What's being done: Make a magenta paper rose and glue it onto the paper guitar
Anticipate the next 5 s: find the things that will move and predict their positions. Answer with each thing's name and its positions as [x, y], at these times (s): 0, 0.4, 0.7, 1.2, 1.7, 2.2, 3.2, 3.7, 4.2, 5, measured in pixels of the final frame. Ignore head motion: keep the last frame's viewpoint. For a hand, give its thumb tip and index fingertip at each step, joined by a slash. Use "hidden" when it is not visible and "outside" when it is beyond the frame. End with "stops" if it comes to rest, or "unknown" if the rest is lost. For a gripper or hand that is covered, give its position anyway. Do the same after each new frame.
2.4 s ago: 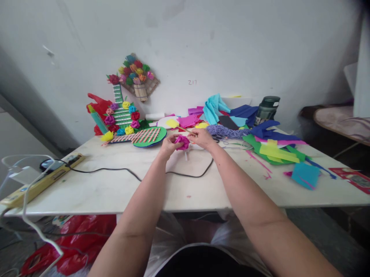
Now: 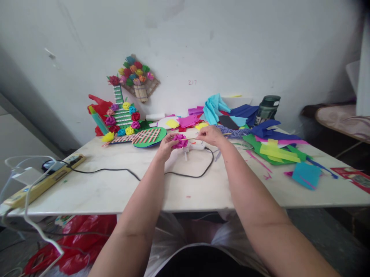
right hand: [196, 138]/[199, 139] [196, 138]/[199, 139] [195, 137]/[198, 139] [194, 137]/[197, 139] [194, 136]/[197, 138] [194, 135]/[197, 138] [191, 139]/[189, 137] [189, 140]/[182, 136] stops

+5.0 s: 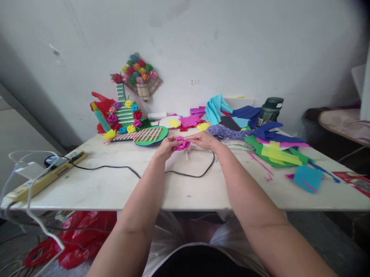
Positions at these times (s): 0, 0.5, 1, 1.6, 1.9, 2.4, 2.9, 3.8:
thin wooden stick: [187, 138] [188, 138] [188, 138] [188, 140] [188, 139] [188, 139] [194, 133] [186, 137]
right hand: [192, 141]/[184, 138] [193, 141]/[185, 138] [193, 142]/[185, 138] [191, 142]/[185, 140] [190, 141]/[184, 140] [190, 140]/[185, 139] [193, 135]/[192, 134] [187, 140]/[188, 141]

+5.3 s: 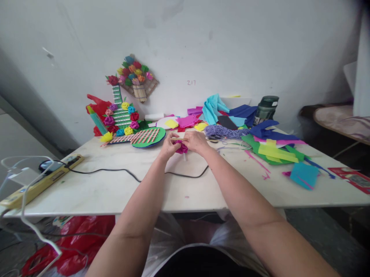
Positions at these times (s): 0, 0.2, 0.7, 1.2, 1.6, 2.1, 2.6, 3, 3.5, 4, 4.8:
thin wooden stick: [182, 139] [182, 139] [182, 139] [188, 132] [186, 135] [190, 127] [185, 134] [187, 137] stops
left hand: [183, 145]/[177, 138] [182, 145]/[177, 138] [183, 145]/[177, 138] [176, 139]/[173, 134] [179, 139]/[177, 135] [178, 139]/[175, 133] [179, 139]/[176, 135] [179, 140]/[176, 137] stops
right hand: [183, 141]/[184, 142] [183, 141]/[185, 142] [182, 141]/[184, 142] [188, 136]/[188, 138] [186, 139]/[184, 137] [189, 129]/[189, 133] [190, 135]/[193, 138] [191, 137]/[194, 140] stops

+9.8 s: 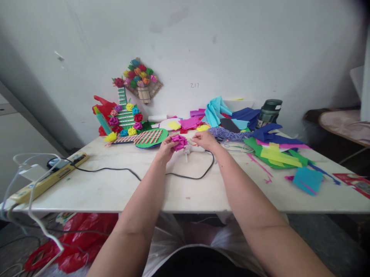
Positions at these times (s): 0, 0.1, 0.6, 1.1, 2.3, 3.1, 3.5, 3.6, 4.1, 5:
magenta paper rose: [179, 142] [180, 143] [180, 143] [180, 143] [183, 148] [184, 149] [182, 146] [181, 145] stops
left hand: [180, 143]/[178, 135] [180, 143]/[178, 135] [180, 143]/[179, 137] [180, 142]/[178, 136] [184, 148]/[183, 143] [184, 147]/[182, 145] [182, 145]/[179, 140] stops
right hand: [192, 140]/[192, 142] [192, 141]/[189, 138] [190, 140]/[183, 137] [192, 139]/[182, 137] [187, 142]/[186, 143] [186, 142]/[186, 143] [191, 139]/[190, 140] [192, 138]/[191, 140] [192, 137]/[192, 140] [194, 139]/[194, 143]

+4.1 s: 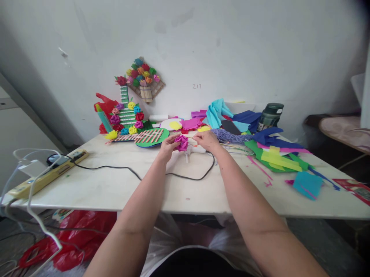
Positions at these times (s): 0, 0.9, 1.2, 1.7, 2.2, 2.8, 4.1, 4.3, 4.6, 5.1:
magenta paper rose: [182, 143] [182, 143] [183, 143] [185, 145] [186, 146] [187, 145] [188, 148] stops
left hand: [182, 143]/[180, 135] [183, 142]/[180, 138] [184, 143]/[181, 140] [185, 144]/[182, 140] [185, 145]/[182, 141] [185, 146]/[183, 141] [185, 142]/[182, 144] [185, 143]/[182, 143] [186, 143]/[185, 144] [186, 144]/[184, 147]
right hand: [194, 138]/[193, 140] [195, 140]/[195, 144] [195, 140]/[195, 144] [193, 140]/[187, 138] [192, 139]/[191, 141] [191, 139]/[190, 140] [190, 142]/[189, 142] [191, 142]/[190, 143] [190, 144]/[189, 144] [191, 145]/[187, 146]

